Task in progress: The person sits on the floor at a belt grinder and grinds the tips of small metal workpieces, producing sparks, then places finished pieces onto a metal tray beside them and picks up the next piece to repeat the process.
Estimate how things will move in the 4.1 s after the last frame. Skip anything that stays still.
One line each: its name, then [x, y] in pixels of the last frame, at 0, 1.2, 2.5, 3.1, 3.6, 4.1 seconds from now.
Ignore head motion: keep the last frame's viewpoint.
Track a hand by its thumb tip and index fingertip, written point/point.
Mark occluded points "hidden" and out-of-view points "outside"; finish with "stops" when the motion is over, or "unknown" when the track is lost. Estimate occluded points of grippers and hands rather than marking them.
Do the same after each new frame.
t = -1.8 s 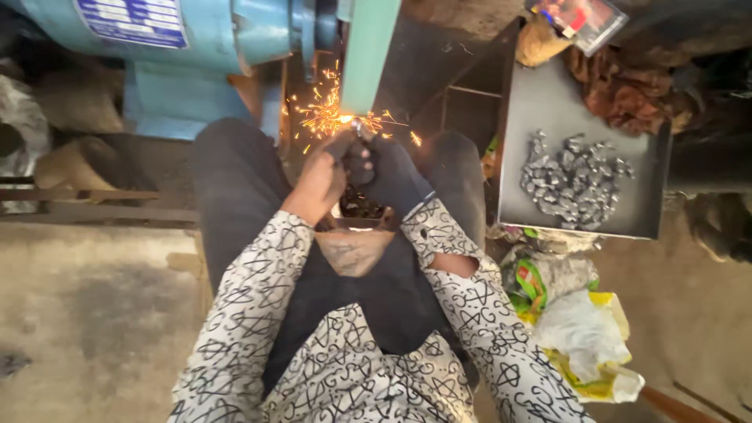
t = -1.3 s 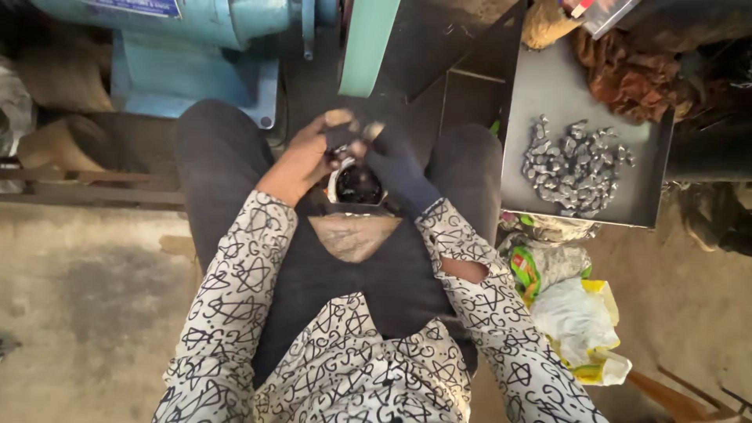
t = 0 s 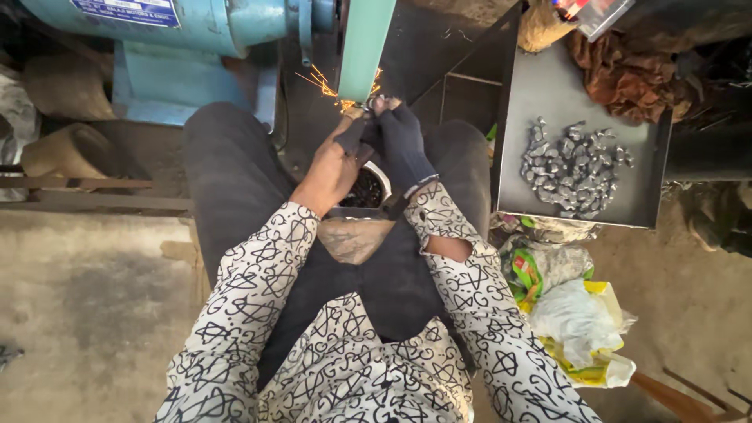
small metal workpiece: hidden hidden [353, 110] [335, 153] [375, 108] [356, 142]
left hand: [356, 135]/[364, 114] [353, 187]/[366, 150] [345, 116]/[359, 122] [338, 137]/[342, 127] [367, 137]/[375, 111] [349, 128]/[356, 126]
right hand: [380, 100]/[372, 105] [488, 117]/[495, 99] [359, 113]/[360, 124] [353, 148]/[348, 155] [386, 107]/[375, 110] [363, 133]/[361, 149]

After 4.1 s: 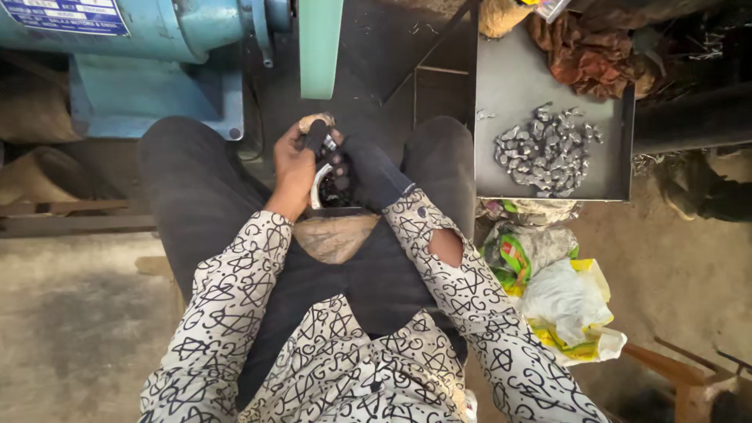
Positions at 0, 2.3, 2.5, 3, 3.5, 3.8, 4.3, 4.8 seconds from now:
small metal workpiece: hidden hidden [302, 155] [325, 110] [331, 132] [337, 109] [334, 139] [328, 125]
left hand: [320, 127]/[327, 125] [319, 143]/[324, 130] [289, 134]/[292, 127] [311, 130]/[328, 125] [317, 133]/[326, 125] [329, 125]/[334, 112] [325, 129]/[330, 122] [314, 135]/[323, 123]
right hand: [335, 131]/[335, 148] [333, 145]/[336, 129] [322, 152]/[323, 148] [334, 116]/[332, 125] [335, 142]/[341, 133] [343, 111]/[337, 121] [344, 130]/[339, 143] [335, 125]/[332, 125]

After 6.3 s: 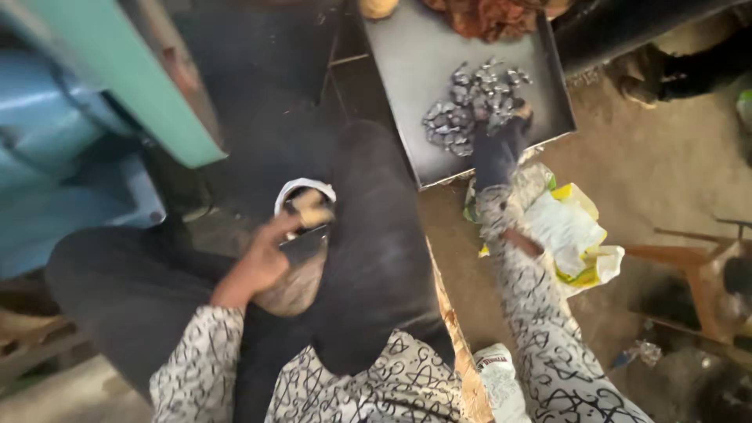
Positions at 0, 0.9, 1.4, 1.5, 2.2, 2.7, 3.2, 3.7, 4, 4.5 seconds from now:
small metal workpiece: hidden hidden hidden hidden [285, 139] [233, 205] [242, 171] [249, 160] [256, 180] [254, 144]
rust-brown rag: [488, 16] [477, 1] [482, 5] stops
left hand: [308, 247]/[318, 217] [337, 274]/[344, 235] [303, 256]/[317, 219] [295, 251]/[309, 213] [272, 197]/[267, 166] [217, 188]/[221, 179] [236, 185]/[249, 182] [242, 174]/[249, 162] [242, 188]/[247, 175] [257, 174]/[256, 146]
right hand: [480, 109]/[522, 95] [499, 50]/[519, 42] [440, 62]/[452, 49] [434, 66]/[446, 54] [307, 131]/[305, 124] [244, 199]/[238, 212] [256, 194]/[248, 198] [263, 166]/[263, 180] [256, 190]/[254, 174] [262, 143]/[259, 150]

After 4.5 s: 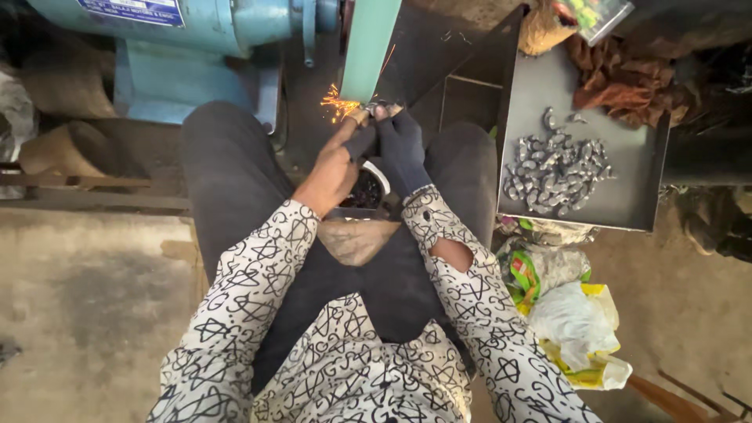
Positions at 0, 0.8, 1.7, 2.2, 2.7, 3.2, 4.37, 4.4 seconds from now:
small metal workpiece: [372, 108] [366, 109] [354, 117] hidden hidden hidden hidden hidden
small metal workpiece: hidden hidden hidden hidden [344, 153] [355, 110] [360, 136] [360, 139]
left hand: [364, 133]/[372, 111] [352, 132]/[361, 114] [349, 134]/[354, 125] [357, 198]/[373, 167] [339, 143]/[341, 121] [349, 116]/[364, 118] [349, 135]/[355, 122] [347, 136]/[354, 121]
right hand: [380, 110]/[370, 115] [376, 108]/[373, 114] [360, 139]/[362, 136] [531, 102]/[543, 94] [355, 150]/[346, 150] [362, 116]/[362, 126] [366, 139]/[364, 141] [361, 140]/[364, 135]

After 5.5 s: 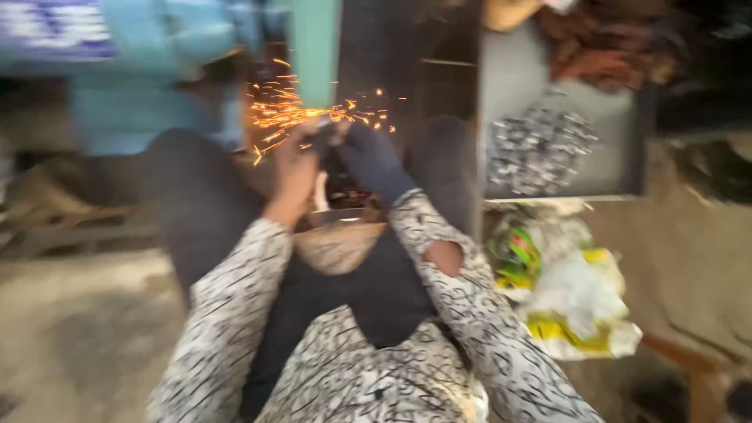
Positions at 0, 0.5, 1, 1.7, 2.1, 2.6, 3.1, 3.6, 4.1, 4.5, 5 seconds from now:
small metal workpiece: hidden hidden hidden [323, 115] [316, 157] [349, 113] [334, 112] [328, 126] [321, 123] hidden hidden
left hand: [317, 139]/[322, 119] [340, 199]/[348, 168] [316, 150]/[322, 136] [317, 123]/[333, 118] [319, 139]/[324, 130] [336, 139]/[341, 115] [321, 135]/[327, 116] [329, 141]/[331, 123] [316, 154]/[324, 130] [338, 195]/[344, 157] [325, 154]/[325, 126]
right hand: [333, 142]/[335, 135] [540, 93]/[544, 88] [336, 148]/[335, 118] [336, 124]/[334, 130] [330, 150]/[332, 149] [359, 113]/[349, 119] [343, 114]/[338, 115] [341, 145]/[339, 143] [335, 149]/[340, 137] [492, 127]/[496, 118] [361, 131]/[360, 124]

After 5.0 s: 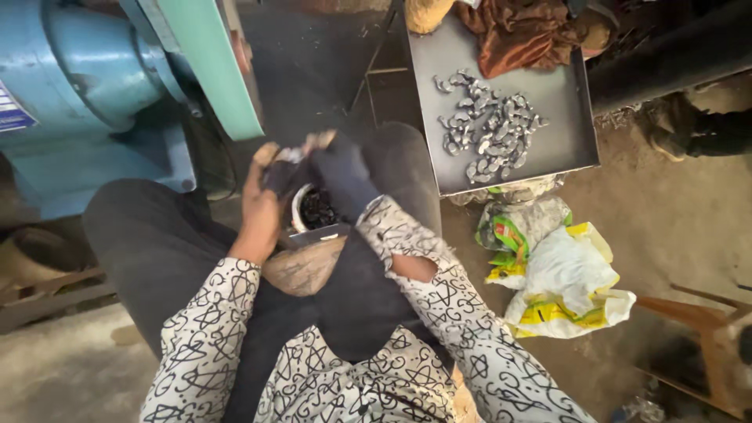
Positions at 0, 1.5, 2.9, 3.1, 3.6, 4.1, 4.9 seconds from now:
small metal workpiece: [290, 154] [298, 137] [274, 149] hidden hidden hidden hidden
small metal workpiece: hidden hidden hidden hidden [316, 142] [275, 141] [284, 142]
left hand: [282, 178]/[277, 151] [294, 161]/[295, 138] [279, 169]/[279, 151] [296, 202]/[299, 158] [295, 195]/[288, 157] [268, 162]/[279, 152] [273, 159]/[277, 145]
right hand: [311, 150]/[309, 143] [307, 134]/[304, 143] [290, 168]/[290, 162] [357, 121]/[363, 110] [336, 129]/[334, 127] [285, 152]/[283, 162] [286, 143]/[285, 145]

